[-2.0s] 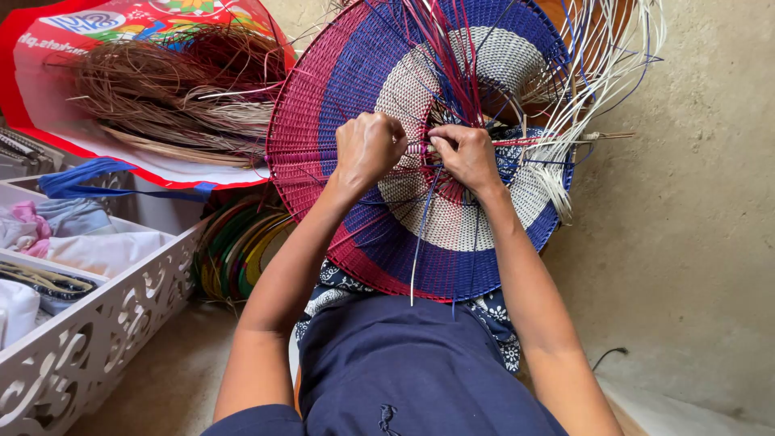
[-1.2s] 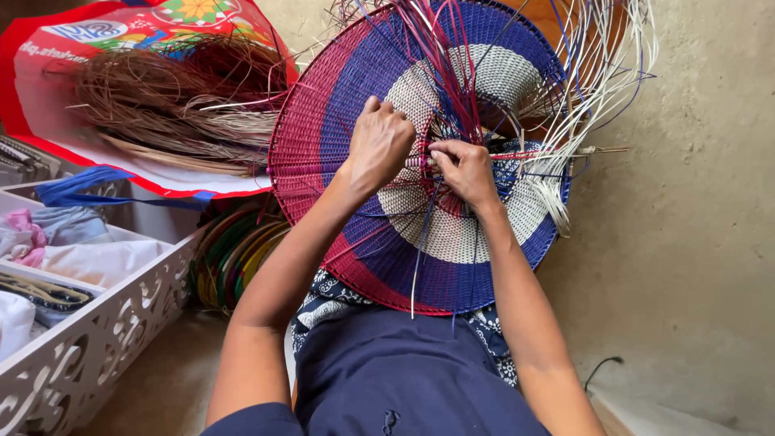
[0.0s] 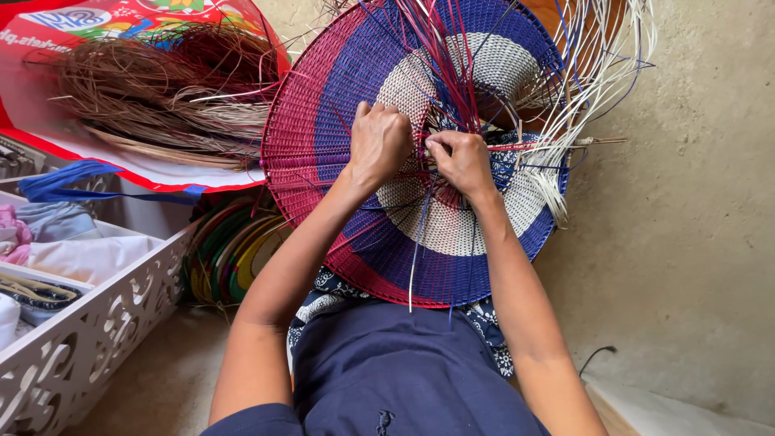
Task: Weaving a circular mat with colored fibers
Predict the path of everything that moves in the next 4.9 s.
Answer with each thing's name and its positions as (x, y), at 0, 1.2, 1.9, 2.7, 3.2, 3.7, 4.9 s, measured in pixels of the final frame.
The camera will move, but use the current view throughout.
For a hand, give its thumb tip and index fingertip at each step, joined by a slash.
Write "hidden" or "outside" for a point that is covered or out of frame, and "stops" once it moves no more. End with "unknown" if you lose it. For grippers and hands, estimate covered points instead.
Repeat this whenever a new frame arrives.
left hand: (406, 132)/(401, 135) (414, 146)/(407, 148) (409, 144)/(401, 149) (409, 147)/(400, 150) (410, 146)/(401, 148) (411, 149)/(402, 150) (425, 150)/(419, 151)
right hand: (431, 145)/(426, 141) (432, 149)/(425, 146) (431, 152)/(424, 149) (433, 147)/(426, 140) (430, 147)/(426, 143) (435, 148)/(427, 141) (455, 129)/(456, 134)

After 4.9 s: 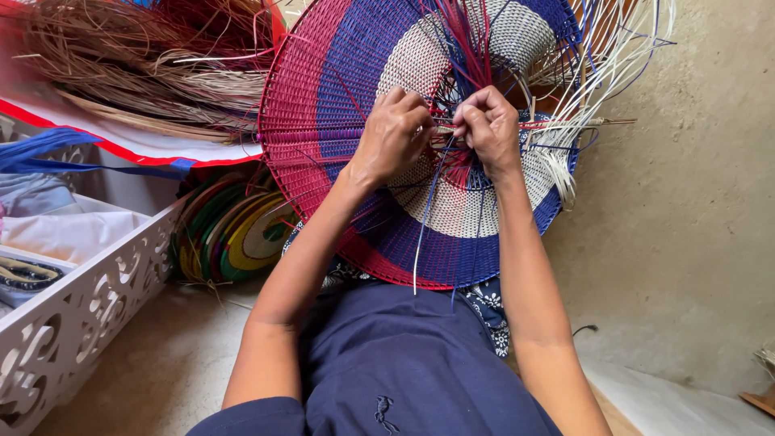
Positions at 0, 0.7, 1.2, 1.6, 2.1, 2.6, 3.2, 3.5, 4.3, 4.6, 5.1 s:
left hand: (431, 128)/(425, 129) (411, 127)/(406, 130) (415, 124)/(409, 126) (420, 130)/(411, 123) (415, 123)/(405, 121) (418, 125)/(409, 123) stops
right hand: (465, 106)/(466, 112) (477, 104)/(478, 108) (439, 131)/(441, 129) (434, 123)/(439, 128) (439, 127)/(440, 130) (436, 128)/(437, 129) (431, 125)/(433, 126) (450, 126)/(442, 113) (449, 126)/(452, 130) (437, 118)/(430, 113) (431, 127)/(423, 118)

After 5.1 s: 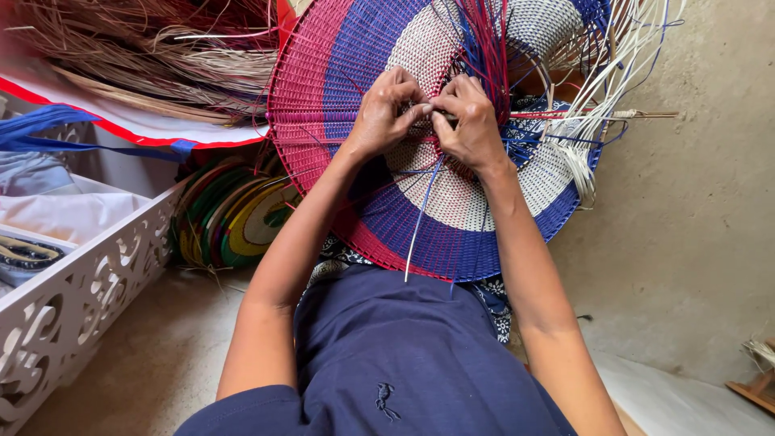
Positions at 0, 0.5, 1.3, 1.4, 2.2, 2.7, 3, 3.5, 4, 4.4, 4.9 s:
round red, blue and white woven mat: (435, 116) (433, 115) (432, 117) (430, 117) (433, 119) (433, 114) (429, 113) (428, 113) (435, 117) (449, 125) (437, 114)
left hand: (428, 109)/(420, 108) (422, 103)/(416, 107) (426, 107)/(421, 105) (425, 106)/(422, 101) (427, 111)/(423, 103) (436, 104)/(420, 105) (421, 100)/(418, 102) (418, 100)/(413, 106) (384, 102)/(382, 108) (421, 65)/(419, 21) (528, 124)/(527, 128)
right hand: (438, 113)/(430, 104) (431, 117)/(431, 109) (474, 121)/(479, 124) (481, 123)/(487, 125) (459, 175)/(469, 175) (369, 164)/(373, 163) (450, 128)/(451, 106) (445, 128)/(430, 104) (463, 163)/(457, 149) (560, 175)/(564, 158) (573, 143)/(572, 135)

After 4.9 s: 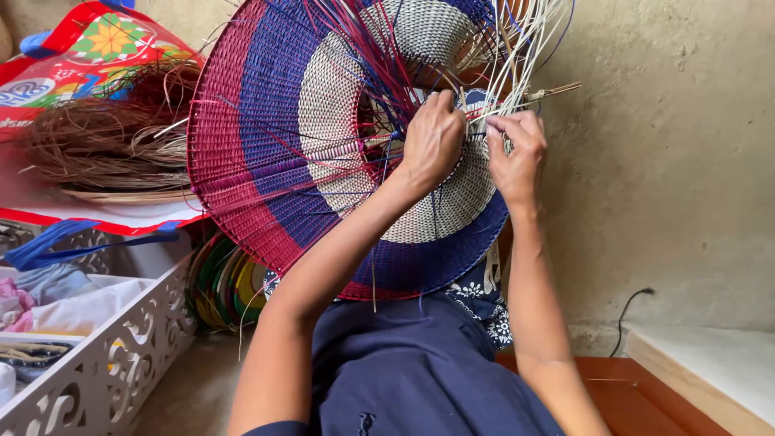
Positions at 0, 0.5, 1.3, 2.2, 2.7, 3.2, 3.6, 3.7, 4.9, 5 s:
round red, blue and white woven mat: (357, 139) (360, 130) (366, 133) (370, 128) (368, 128) (361, 133) stops
left hand: (450, 121)/(452, 124) (469, 137)/(463, 131) (474, 139)/(464, 140) (487, 152)/(463, 145) (470, 143)/(464, 142) stops
right hand: (490, 128)/(485, 121) (478, 117)/(475, 122) (493, 140)/(501, 141) (497, 101)/(495, 81) (491, 138)/(485, 130) (485, 149)/(476, 137) (485, 150)/(476, 137) (484, 150)/(475, 137) (485, 154)/(476, 140) (489, 150)/(482, 132)

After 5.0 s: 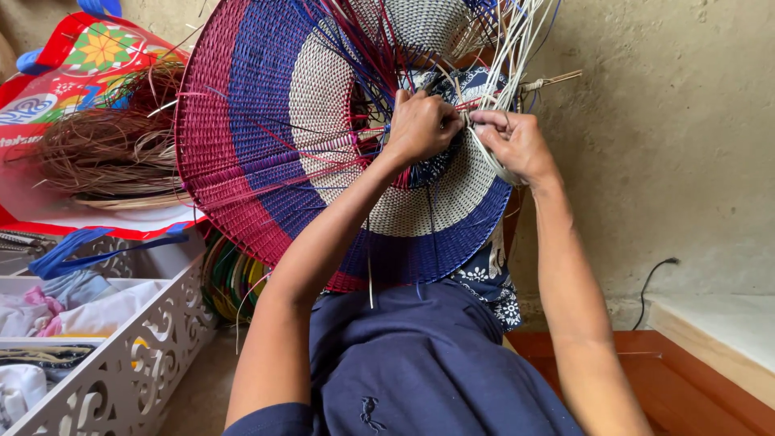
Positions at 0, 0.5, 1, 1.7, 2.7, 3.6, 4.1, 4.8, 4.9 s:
left hand: (456, 125)/(452, 127) (473, 122)/(473, 102) (464, 125)/(470, 80) (454, 106)/(461, 92) (454, 109)/(456, 86) (466, 90)/(467, 69) (465, 83)/(461, 63) (475, 78)/(463, 37) (475, 77)/(464, 36)
right hand: (482, 133)/(473, 116) (501, 87)/(487, 91) (483, 152)/(484, 149) (493, 129)/(488, 123) (482, 119)/(479, 126) (491, 120)/(491, 118) (488, 114)/(487, 116) (492, 91)/(491, 100) (495, 87)/(491, 97)

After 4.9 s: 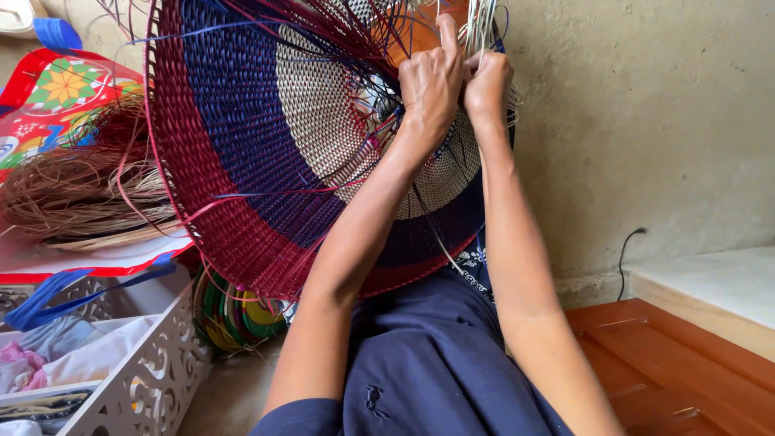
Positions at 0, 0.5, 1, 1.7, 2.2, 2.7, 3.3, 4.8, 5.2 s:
round red, blue and white woven mat: (332, 116) (340, 119) (334, 120) (331, 130) stops
left hand: (448, 59)/(434, 19) (438, 57)/(439, 8) (436, 78)/(447, 38) (424, 97)/(425, 54) (418, 117)/(433, 76) (423, 114)/(429, 71) (423, 108)/(429, 73) (413, 81)/(411, 82) (333, 98)/(331, 93)
right hand: (468, 68)/(466, 78) (474, 77)/(472, 76) (483, 107)/(468, 102) (474, 111)/(467, 98) (446, 124)/(445, 107) (456, 114)/(449, 80) (465, 128)/(461, 124) (461, 106)/(458, 94) (434, 144)/(430, 134)

